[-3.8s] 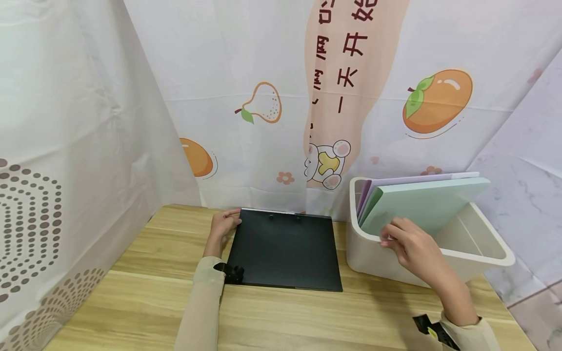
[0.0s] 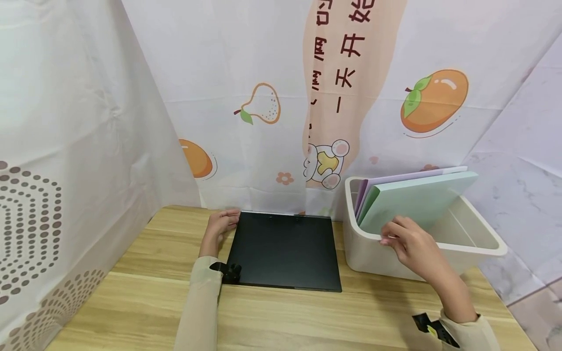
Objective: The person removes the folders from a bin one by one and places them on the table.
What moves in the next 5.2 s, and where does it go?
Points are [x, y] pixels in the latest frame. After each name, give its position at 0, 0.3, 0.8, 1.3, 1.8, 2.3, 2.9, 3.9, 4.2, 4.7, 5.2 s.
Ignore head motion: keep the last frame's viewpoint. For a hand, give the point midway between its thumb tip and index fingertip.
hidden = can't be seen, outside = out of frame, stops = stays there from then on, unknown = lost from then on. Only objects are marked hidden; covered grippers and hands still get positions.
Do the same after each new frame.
left hand: [235, 216] [233, 210] [252, 182] [322, 179] [364, 190] [373, 195] [375, 199] [383, 202] [385, 203] [381, 201] [374, 193]

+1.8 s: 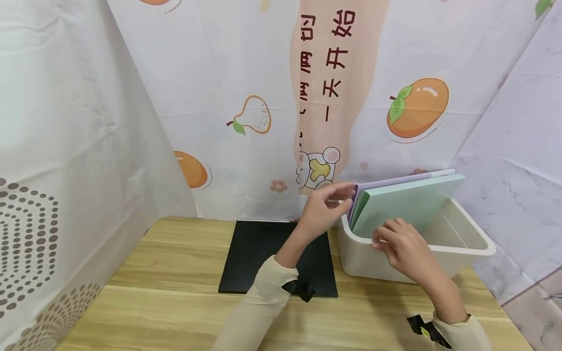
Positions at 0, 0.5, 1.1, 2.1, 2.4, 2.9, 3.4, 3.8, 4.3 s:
mint green folder: [405, 210] [405, 210] [405, 210] [408, 210] [408, 210] [408, 210] [407, 204] [409, 187] [413, 163]
left hand: [353, 194] [361, 198] [364, 202] [372, 205] [373, 206] [371, 204] [363, 196] [348, 183] [322, 176]

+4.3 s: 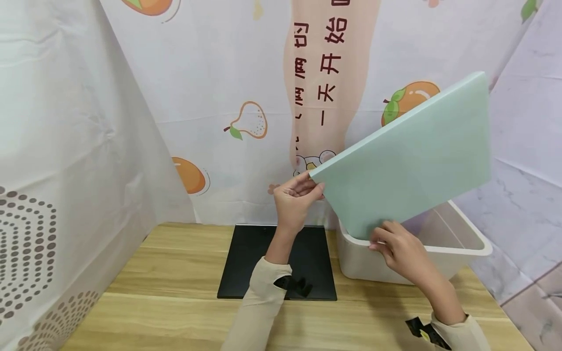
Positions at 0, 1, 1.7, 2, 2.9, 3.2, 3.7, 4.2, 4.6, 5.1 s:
mint green folder: [407, 164] [384, 155] [424, 155] [383, 164] [369, 174] [372, 178] [377, 177] [377, 178] [346, 178] [328, 179]
left hand: [318, 179] [304, 188] [311, 175] [293, 160] [287, 162] [288, 160] [291, 166] [289, 168] [273, 172] [250, 177]

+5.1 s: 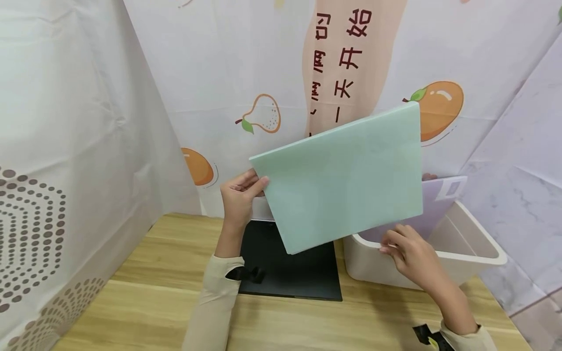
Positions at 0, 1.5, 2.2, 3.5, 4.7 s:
mint green folder: [344, 179] [265, 163] [266, 197] [266, 217] [263, 235]
left hand: [262, 173] [183, 166] [193, 183] [209, 191] [207, 196]

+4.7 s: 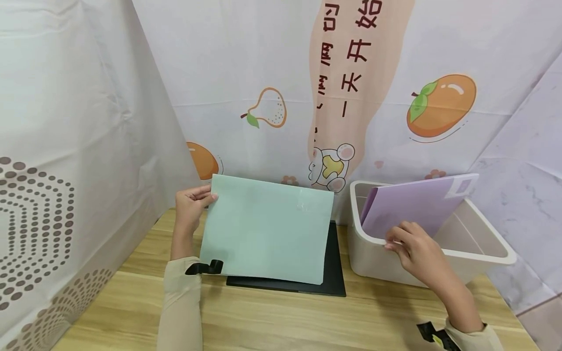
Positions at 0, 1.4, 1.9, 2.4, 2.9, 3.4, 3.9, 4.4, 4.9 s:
mint green folder: [267, 230] [275, 239] [278, 240] [281, 238] [281, 238] [280, 239] stops
left hand: [212, 191] [229, 196] [233, 198] [235, 196] [235, 197] [235, 199] [234, 206] stops

